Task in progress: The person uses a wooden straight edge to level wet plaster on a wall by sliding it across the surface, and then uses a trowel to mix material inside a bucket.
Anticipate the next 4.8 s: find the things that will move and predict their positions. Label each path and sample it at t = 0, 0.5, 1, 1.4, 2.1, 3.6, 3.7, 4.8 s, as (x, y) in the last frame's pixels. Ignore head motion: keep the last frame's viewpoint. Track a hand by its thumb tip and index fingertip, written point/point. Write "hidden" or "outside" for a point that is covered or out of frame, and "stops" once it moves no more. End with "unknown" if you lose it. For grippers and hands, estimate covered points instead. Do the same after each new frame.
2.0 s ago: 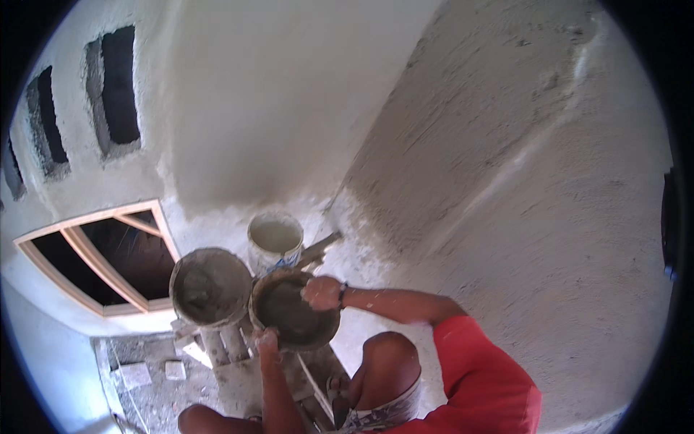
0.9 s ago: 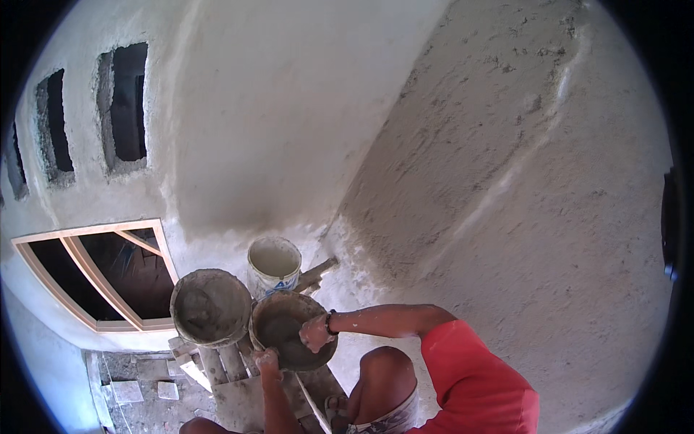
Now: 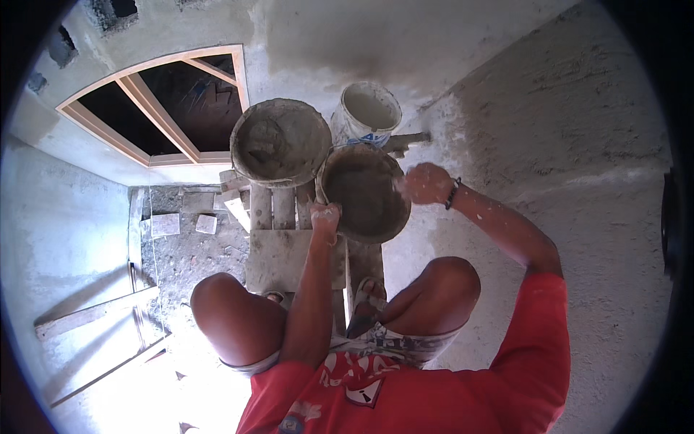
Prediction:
brown mortar bucket: (364, 193) (356, 191) (361, 192) (367, 194) (374, 198) (376, 198) (373, 196) (414, 201)
wooden-handled trowel: (385, 190) (362, 205) (367, 198) (381, 185) (390, 188) (380, 217) (377, 215) (405, 217)
left hand: (334, 208)/(334, 209) (328, 212)/(326, 207) (335, 209)/(333, 210) (338, 211)/(336, 210) (353, 213)/(351, 209) (355, 213)/(352, 207) (350, 214)/(348, 210) (385, 214)/(384, 196)
right hand: (401, 195)/(399, 190) (379, 218)/(379, 215) (389, 215)/(391, 213) (398, 203)/(396, 197) (408, 207)/(409, 206) (392, 234)/(396, 233) (392, 234)/(395, 232) (428, 242)/(429, 231)

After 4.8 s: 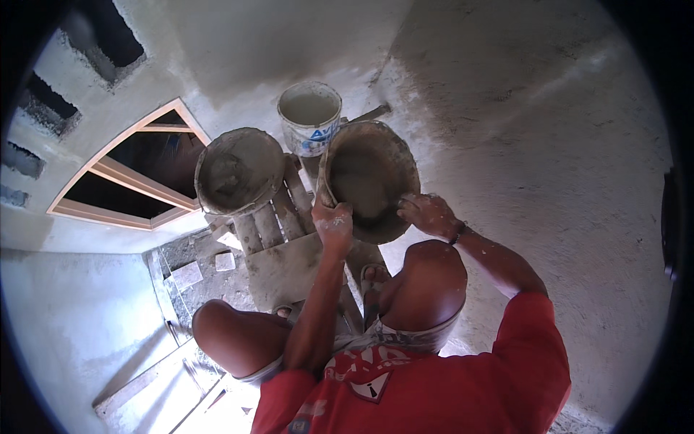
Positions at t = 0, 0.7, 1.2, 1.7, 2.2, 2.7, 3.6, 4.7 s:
brown mortar bucket: (369, 181) (340, 178) (346, 188) (367, 187) (347, 180) (346, 184) (370, 180) (380, 181)
wooden-handled trowel: (371, 199) (371, 193) (496, 147) (381, 208) (365, 183) (480, 130) (374, 198) (438, 159)
left hand: (343, 205)/(338, 187) (316, 208)/(309, 191) (322, 210)/(316, 195) (342, 206)/(333, 185) (321, 207)/(314, 191) (317, 211)/(313, 193) (342, 201)/(333, 177) (354, 194)/(346, 171)
right hand: (402, 215)/(401, 204) (427, 215)/(425, 190) (497, 167)/(495, 150) (404, 220)/(396, 206) (412, 207)/(408, 181) (488, 137)/(488, 126) (408, 218)/(404, 195) (484, 182)/(477, 165)

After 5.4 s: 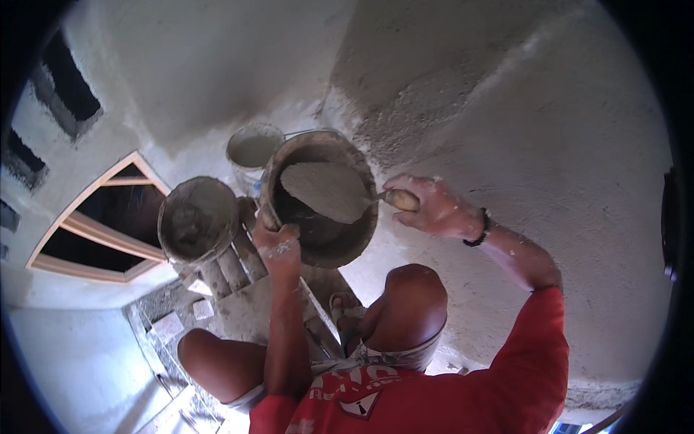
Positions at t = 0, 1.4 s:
wooden-handled trowel: (339, 192) (317, 208)
right hand: (398, 214)/(392, 184) (360, 231)/(350, 209)

